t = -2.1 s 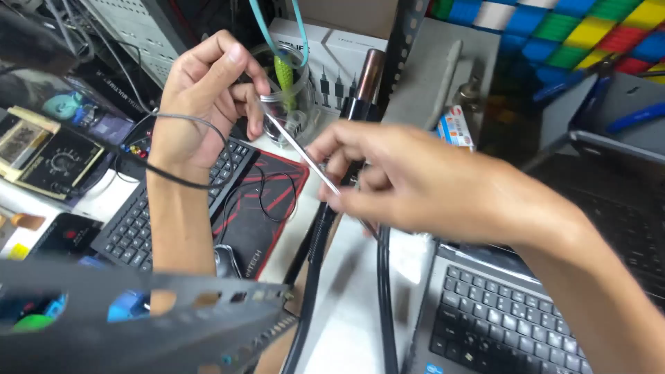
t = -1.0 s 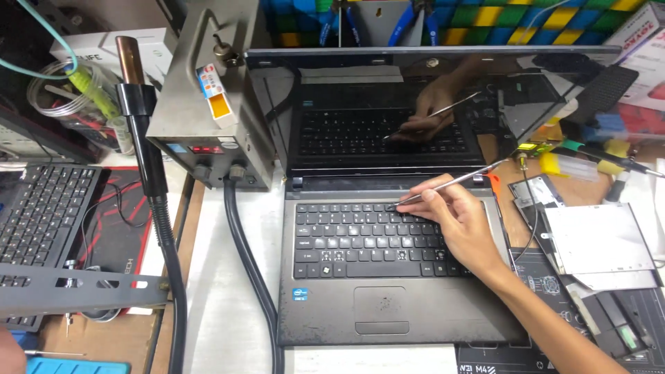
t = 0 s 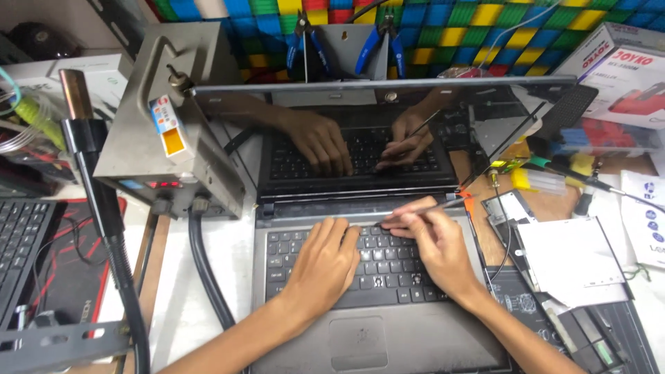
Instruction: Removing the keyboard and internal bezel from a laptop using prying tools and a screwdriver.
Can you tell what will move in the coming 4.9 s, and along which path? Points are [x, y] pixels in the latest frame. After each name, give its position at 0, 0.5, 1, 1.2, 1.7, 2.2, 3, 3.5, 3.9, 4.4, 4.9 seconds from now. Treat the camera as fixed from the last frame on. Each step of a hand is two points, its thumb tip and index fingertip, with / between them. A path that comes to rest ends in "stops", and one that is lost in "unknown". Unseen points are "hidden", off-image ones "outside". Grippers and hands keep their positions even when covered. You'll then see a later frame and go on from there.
metal prying spudger: [424, 210] [408, 237] [379, 290] [374, 290] [396, 228] [399, 188] [392, 190] [390, 203] [416, 184] [362, 225] [335, 292]
left hand: [353, 249]/[357, 229] [357, 261]/[361, 232] [342, 267]/[359, 231] [344, 262]/[359, 231] [343, 263]/[358, 230] [356, 258]/[354, 221] [364, 252]/[355, 227] [310, 257]/[305, 230] [314, 261]/[314, 234] [312, 261]/[314, 234] [306, 258]/[310, 236]
right hand: [406, 217]/[393, 217] [387, 238]/[380, 233] [371, 268]/[373, 266] [366, 265]/[375, 267] [384, 231]/[375, 229] [381, 204]/[378, 210] [376, 206]/[375, 211] [379, 214]/[374, 217] [396, 193]/[386, 199] [344, 231]/[341, 225] [324, 273]/[329, 271]

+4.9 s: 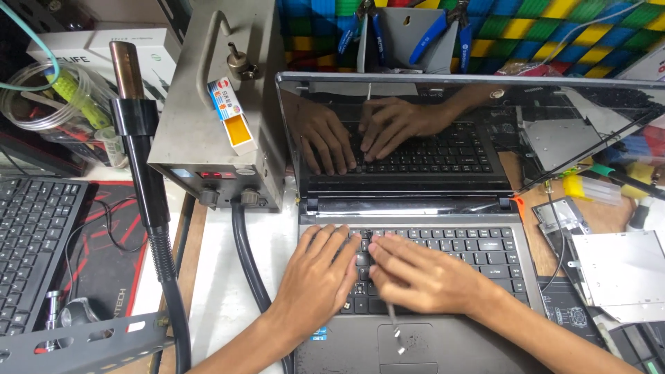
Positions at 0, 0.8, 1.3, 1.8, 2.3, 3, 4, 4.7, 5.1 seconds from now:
metal prying spudger: [388, 296] [398, 230] [405, 190] [471, 262] [550, 227] [540, 253] [471, 211] [510, 200] [482, 162]
left hand: [355, 259]/[358, 235] [352, 264]/[356, 234] [351, 262]/[357, 230] [366, 257]/[364, 230] [440, 262]/[456, 231] [435, 259]/[434, 225] [413, 249]/[425, 227] [421, 251]/[422, 223] [420, 251]/[422, 228]
right hand: [376, 276]/[380, 274] [389, 249]/[377, 246] [389, 204]/[389, 205] [468, 254]/[455, 252] [538, 227]/[526, 225] [512, 250]/[507, 244] [460, 218]/[454, 219] [494, 204]/[477, 206] [491, 167]/[485, 177]

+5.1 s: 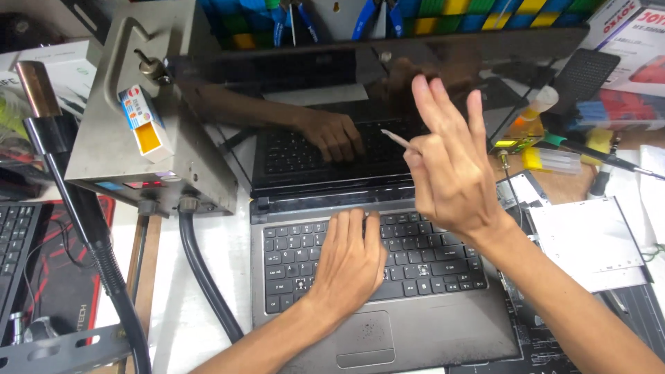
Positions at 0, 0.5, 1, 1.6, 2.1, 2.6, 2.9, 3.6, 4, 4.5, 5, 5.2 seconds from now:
metal prying spudger: [407, 145] [406, 129] [424, 171] [402, 198] [406, 161] [396, 167] [392, 165] [387, 164] [381, 55] [401, 108] [516, 226] [522, 204]
laptop screen lid: [370, 116] [363, 107] [363, 107] [363, 107] [363, 107] [363, 107] [363, 107] [363, 107] [361, 107] [370, 134] stops
left hand: [373, 240]/[373, 217] [374, 243]/[372, 215] [371, 241]/[374, 215] [373, 240]/[373, 219] [380, 237]/[370, 218] [381, 223]/[369, 214] [380, 215]/[369, 210] [375, 215]/[370, 212] [373, 215]/[365, 221] [377, 213]/[367, 220] [397, 219]/[376, 212] [410, 216]/[376, 215]
right hand: [415, 150]/[413, 161] [405, 143]/[403, 155] [408, 184]/[411, 182] [388, 208]/[391, 211] [392, 179]/[395, 182] [387, 183]/[383, 181] [387, 183]/[388, 182] [388, 177]/[387, 175] [387, 70]/[397, 73] [416, 127]/[421, 133] [502, 199]/[501, 190] [508, 207]/[512, 203]

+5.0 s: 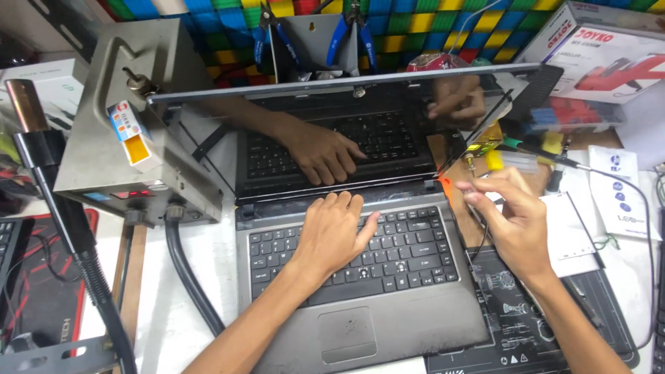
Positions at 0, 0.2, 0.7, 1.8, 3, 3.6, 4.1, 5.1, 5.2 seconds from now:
metal prying spudger: [480, 218] [486, 199] [484, 222] [457, 203] [492, 178] [288, 221] [271, 225] [249, 301] [247, 302]
left hand: [376, 218]/[356, 212] [387, 214]/[356, 215] [403, 216]/[353, 229] [399, 219]/[356, 218] [387, 213]/[353, 216] [364, 229]/[356, 228] [382, 243]/[357, 224] [381, 234]/[357, 219] [381, 233]/[357, 220]
right hand: [467, 195]/[465, 187] [473, 203]/[477, 199] [464, 221]/[463, 215] [455, 223]/[448, 222] [483, 179]/[488, 180] [267, 232]/[270, 229] [260, 233]/[261, 231] [257, 293]/[252, 301] [257, 289]/[251, 299]

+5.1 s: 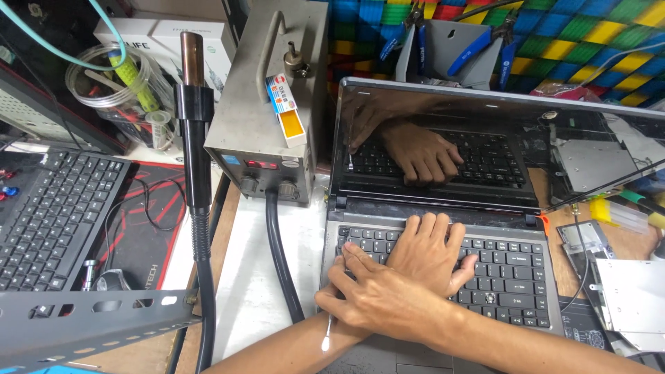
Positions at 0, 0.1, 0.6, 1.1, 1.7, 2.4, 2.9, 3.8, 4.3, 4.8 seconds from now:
metal prying spudger: [336, 293] [334, 294] [359, 244] [388, 186] [520, 212] [504, 213] [500, 216] [500, 212] [449, 234] [388, 240]
left hand: [474, 258]/[448, 237] [474, 258]/[449, 238] [463, 255]/[449, 241] [465, 250]/[446, 237] [479, 245]/[445, 236] [413, 254]/[388, 233] [421, 252]/[386, 234] [439, 251]/[410, 229] [445, 249]/[423, 229] [446, 240]/[435, 245]
right hand: [344, 287]/[339, 294] [345, 283]/[337, 292] [379, 237]/[363, 243] [370, 201]/[365, 197] [522, 227]/[525, 236] [509, 228]/[510, 238] [507, 228]/[508, 240] [506, 224]/[507, 236] [438, 236]/[424, 228] [372, 239]/[371, 236]

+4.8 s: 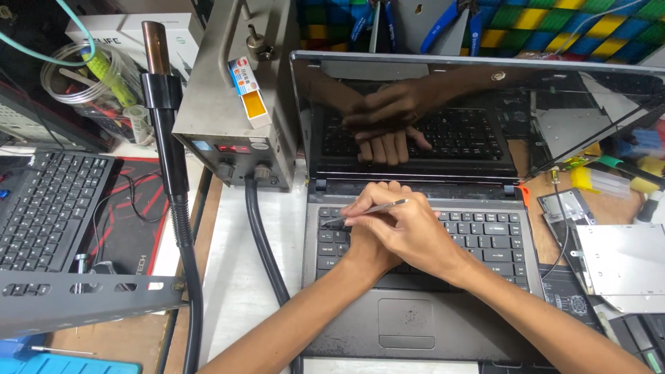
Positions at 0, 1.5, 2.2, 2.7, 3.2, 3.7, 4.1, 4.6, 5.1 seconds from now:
metal prying spudger: [364, 213] [338, 209] [313, 166] [452, 208] [486, 213] outside outside [431, 264] [417, 276]
black laptop keyboard with silver backing: [420, 249] [420, 249] [420, 249] [418, 251] [414, 236] [425, 314] stops
left hand: [427, 214]/[416, 219] [381, 268]/[367, 265] [301, 222]/[315, 197] [345, 226]/[343, 203] [358, 222]/[347, 224] [387, 262]/[381, 266] [430, 302]/[436, 273] [434, 327]/[435, 289] [438, 331]/[435, 292]
right hand: [348, 213]/[347, 210] [334, 217]/[337, 213] [319, 195]/[315, 192] [448, 220]/[464, 224] [471, 234]/[507, 230] outside/[482, 370] outside/[493, 368] [438, 274]/[427, 257] [433, 280]/[439, 272]

